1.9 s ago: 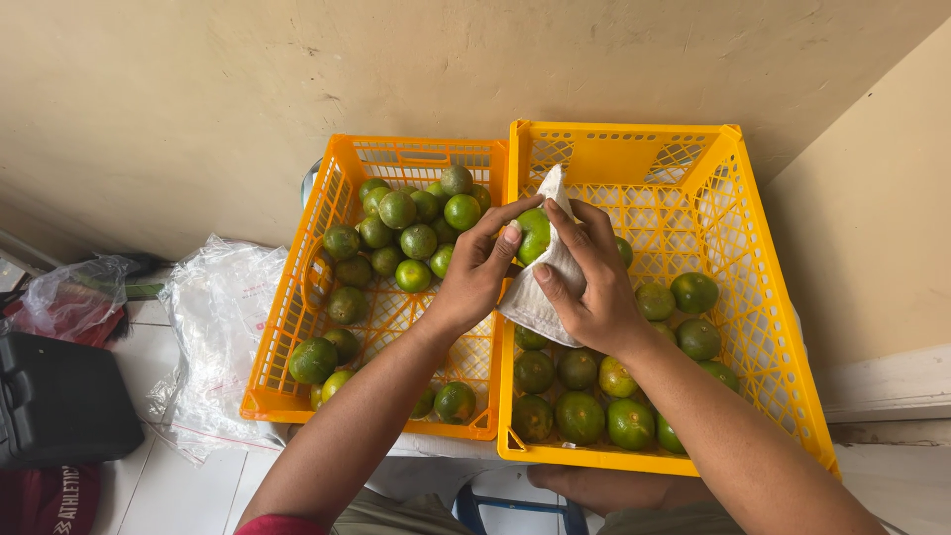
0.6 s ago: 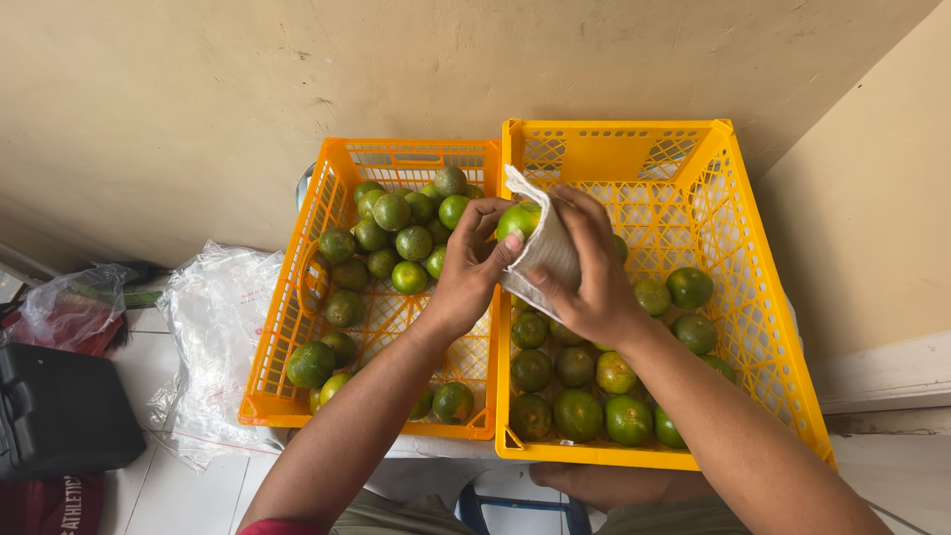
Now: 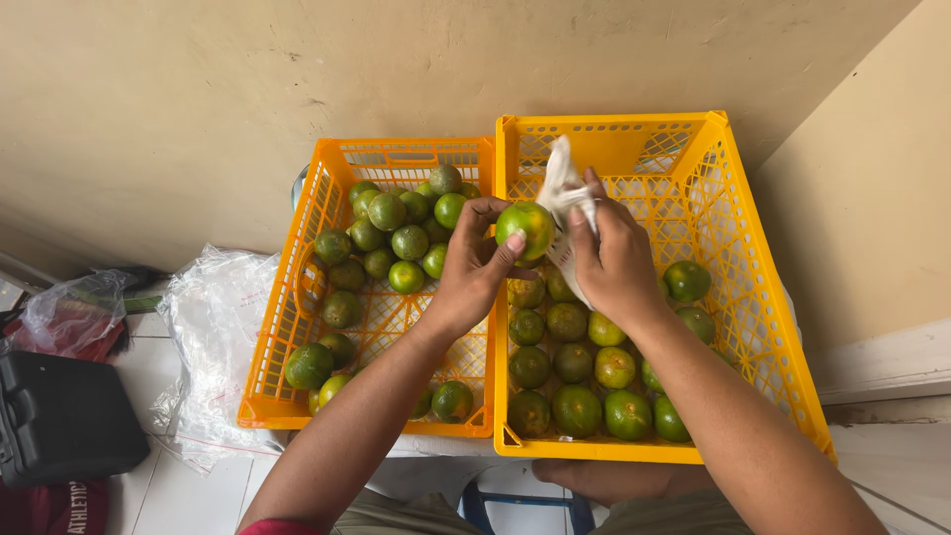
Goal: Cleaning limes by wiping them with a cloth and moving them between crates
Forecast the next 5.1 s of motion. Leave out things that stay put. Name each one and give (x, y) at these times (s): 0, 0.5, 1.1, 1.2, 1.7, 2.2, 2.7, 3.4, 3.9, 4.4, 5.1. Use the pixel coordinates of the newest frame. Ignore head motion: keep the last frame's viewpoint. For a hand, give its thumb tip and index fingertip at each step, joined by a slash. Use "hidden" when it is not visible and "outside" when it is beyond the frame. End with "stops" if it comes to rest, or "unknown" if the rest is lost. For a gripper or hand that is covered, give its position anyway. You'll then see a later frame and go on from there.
green lime with yellow patch: (525, 230) (515, 226) (515, 227) (518, 226) (509, 222) (509, 219) (512, 225) (523, 229) (514, 220) (528, 228) (512, 226)
white cloth with black lettering: (565, 208) (553, 236) (537, 230) (543, 226) (542, 238) (546, 223) (545, 222) (550, 232) (539, 220) (550, 238) (537, 226)
left hand: (517, 233)/(510, 210) (519, 234)/(516, 202) (505, 226)/(510, 210) (524, 241)/(517, 203) (478, 216)/(502, 202) (488, 220)/(504, 189) (492, 223)/(514, 195) (505, 231)/(519, 198) (494, 226)/(504, 190) (518, 235)/(525, 194) (486, 221)/(511, 201)
right hand: (578, 204)/(574, 177) (611, 219)/(544, 221) (532, 265)/(527, 211) (535, 258)/(534, 206) (538, 251)/(532, 208) (547, 239)/(533, 203) (547, 241)/(534, 210) (564, 230)/(547, 196) (539, 240)/(529, 198) (570, 230)/(554, 190) (540, 245)/(530, 197)

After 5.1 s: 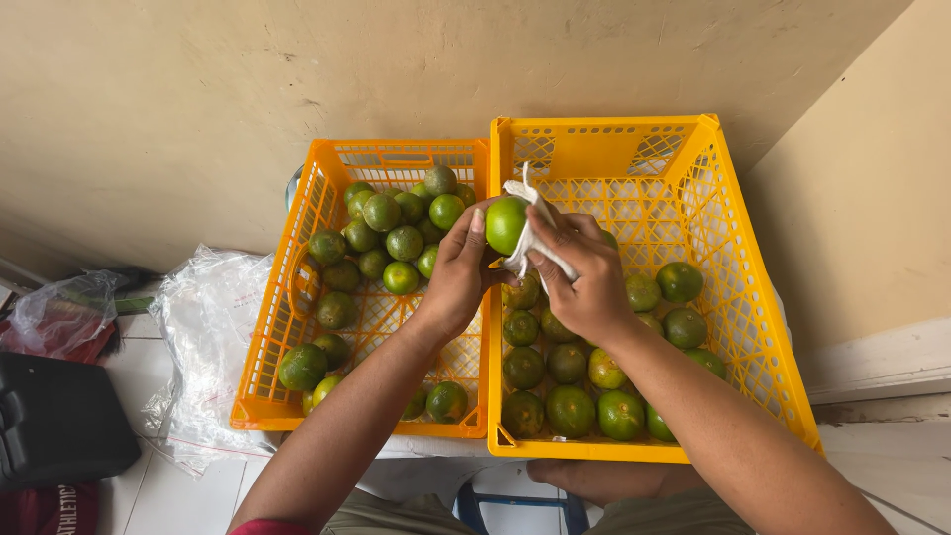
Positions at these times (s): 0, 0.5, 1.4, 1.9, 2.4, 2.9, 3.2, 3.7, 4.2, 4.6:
green lime with yellow patch: (507, 226) (515, 237) (531, 236) (518, 229) (519, 235) (522, 238) (524, 239) (520, 234) (507, 225) (510, 219)
white cloth with black lettering: (532, 226) (534, 231) (553, 230) (534, 228) (541, 229) (543, 233) (545, 236) (546, 235) (532, 228) (530, 220)
left hand: (482, 220)/(506, 201) (491, 221)/(523, 214) (508, 231)/(522, 217) (515, 236)/(520, 209) (524, 243)/(526, 204) (519, 241)/(528, 208) (522, 243)/(531, 208) (510, 235)/(522, 201) (505, 231)/(508, 198) (501, 228)/(510, 198)
right hand: (535, 244)/(525, 197) (553, 241)/(541, 196) (567, 226)/(552, 201) (546, 236)/(535, 203) (550, 237)/(530, 215) (561, 234)/(540, 217) (561, 227)/(540, 215) (571, 240)/(545, 226) (543, 251)/(520, 231) (527, 251)/(524, 199)

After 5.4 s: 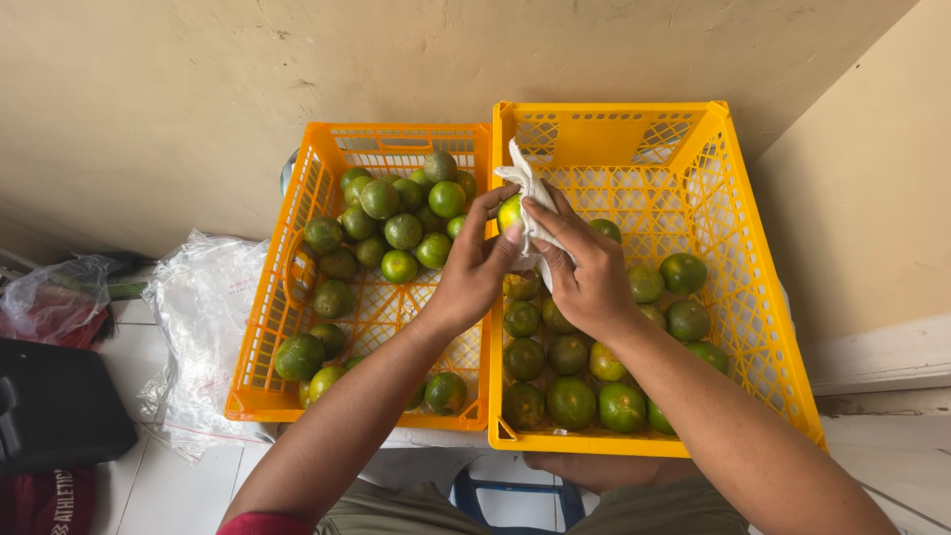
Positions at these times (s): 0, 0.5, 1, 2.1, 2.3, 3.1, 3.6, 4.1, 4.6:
white cloth with black lettering: (533, 211) (533, 211) (534, 203) (549, 218) (548, 225) (530, 202) (537, 205) (523, 190) (529, 211)
left hand: (516, 228)/(519, 193) (497, 216)/(517, 190) (496, 218)/(500, 186) (497, 218)/(507, 181) (506, 224)/(519, 188) (505, 215)/(511, 192) (522, 235)/(520, 219) (494, 216)/(504, 195) (508, 225)/(512, 188)
right hand: (542, 230)/(526, 189) (547, 239)/(529, 200) (543, 238)/(525, 201) (564, 225)/(546, 197) (566, 217)/(543, 192) (529, 244)/(522, 195) (539, 239)/(535, 188) (529, 243)/(506, 222) (531, 246)/(521, 201)

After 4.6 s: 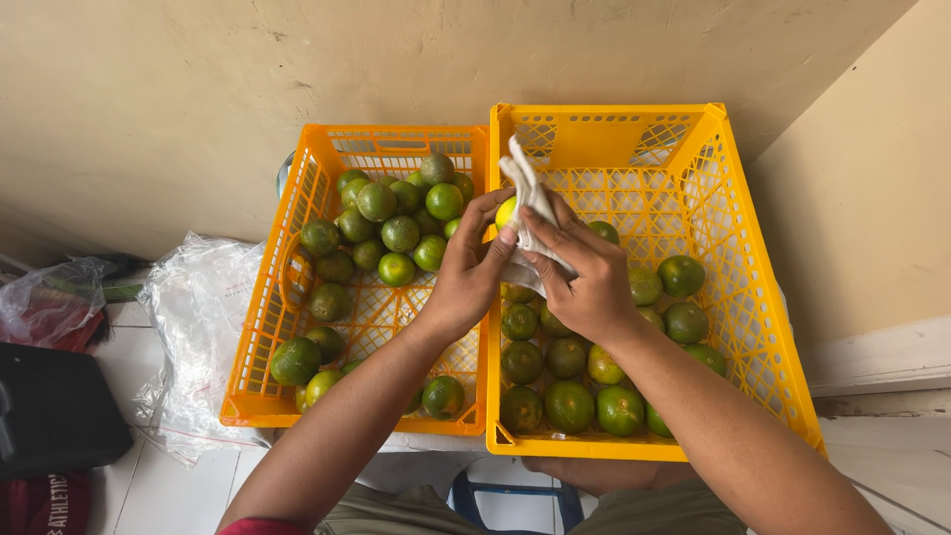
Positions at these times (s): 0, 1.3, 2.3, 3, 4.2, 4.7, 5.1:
green lime with yellow patch: (508, 215) (529, 225) (460, 178) (449, 177) (513, 216) (540, 220) (587, 205)
white cloth with black lettering: (529, 211) (561, 205) (544, 245) (507, 242) (489, 243) stops
left hand: (507, 225)/(511, 187) (512, 231)/(518, 205) (452, 188)/(436, 160) (452, 187)/(426, 156) (520, 223)/(496, 179) (517, 227)/(514, 209) (550, 237)/(537, 217)
right hand: (530, 247)/(521, 201) (562, 229)/(556, 217) (574, 242)/(575, 204) (579, 278)/(523, 194) (510, 252)/(530, 191) (547, 235)/(538, 193) (573, 210)/(598, 168)

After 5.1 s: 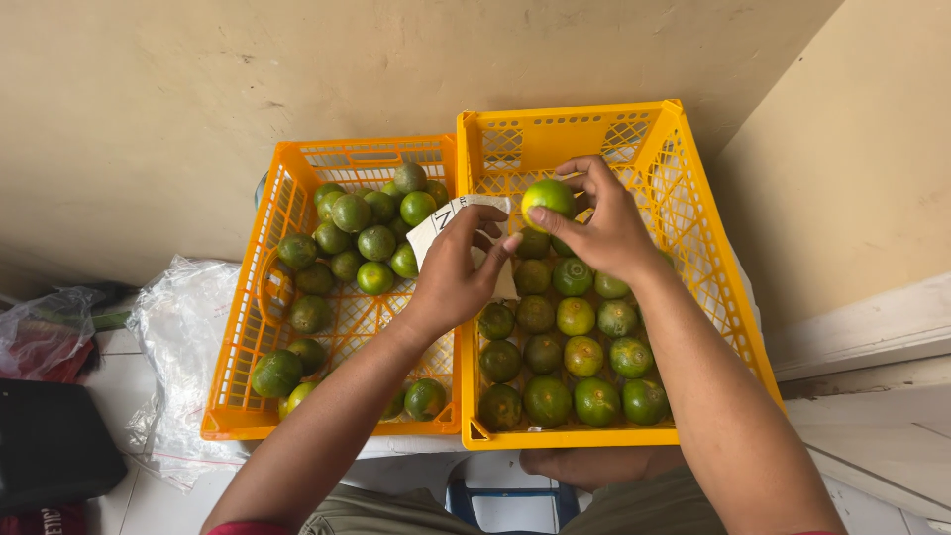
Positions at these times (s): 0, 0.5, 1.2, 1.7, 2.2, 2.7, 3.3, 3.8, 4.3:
green lime with yellow patch: (547, 205) (613, 224) (609, 244) (608, 244) (609, 243) (599, 236) (606, 248) stops
yellowish-green lime: (302, 398) (302, 398) (302, 398) (302, 398) (302, 398) (302, 398) (302, 398) (308, 410) (275, 411)
left hand: (515, 237)/(502, 219) (597, 296)/(584, 227) (580, 283)/(579, 236) (585, 284)/(578, 236) (584, 282)/(579, 238) (574, 256)/(577, 233) (388, 324)/(392, 305) (357, 407)/(358, 381) (332, 428)/(334, 368)
right hand: (536, 210)/(559, 169) (608, 223)/(629, 201) (610, 232)/(623, 230) (610, 230)/(620, 229) (611, 230)/(619, 221) (594, 223)/(596, 206) (425, 294)/(396, 280) (388, 391)/(382, 351) (377, 415)/(367, 345)

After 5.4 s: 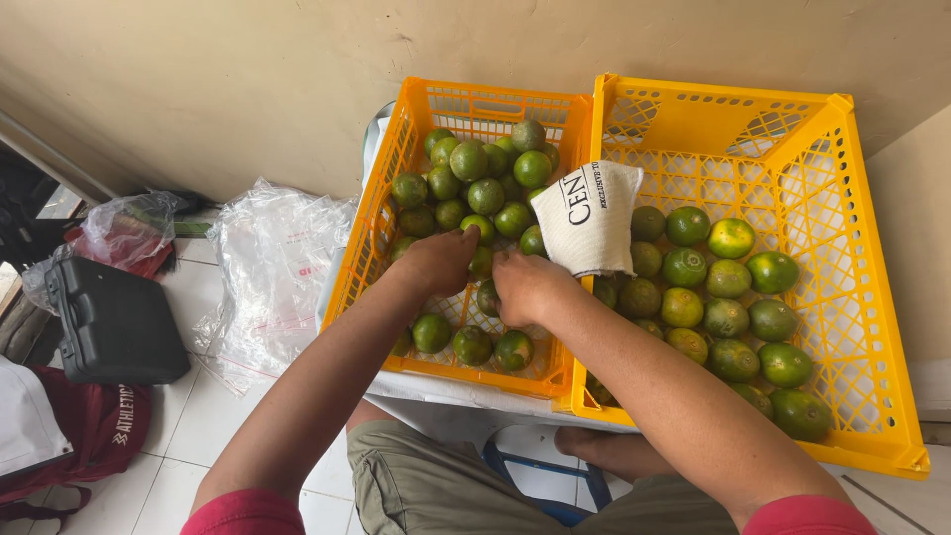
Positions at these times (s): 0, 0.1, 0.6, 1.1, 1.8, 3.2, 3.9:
white cloth with black lettering: (588, 217) (588, 217) (588, 217) (588, 217) (588, 217) (681, 229) (673, 201)
yellowish-green lime: (480, 262) (479, 262) (473, 239) (480, 208) (492, 199) (656, 184) (647, 175)
left hand: (474, 280)/(471, 242) (480, 277)/(474, 239) (478, 239)/(462, 231) (475, 197)/(472, 201) (489, 200)/(504, 171) (646, 177)/(651, 160) (643, 179)/(637, 154)
right hand: (500, 298)/(504, 262) (496, 297)/(502, 267) (483, 293)/(496, 249) (458, 231)/(488, 183) (513, 162)/(503, 185) (720, 158)/(718, 163) (652, 202)/(665, 179)

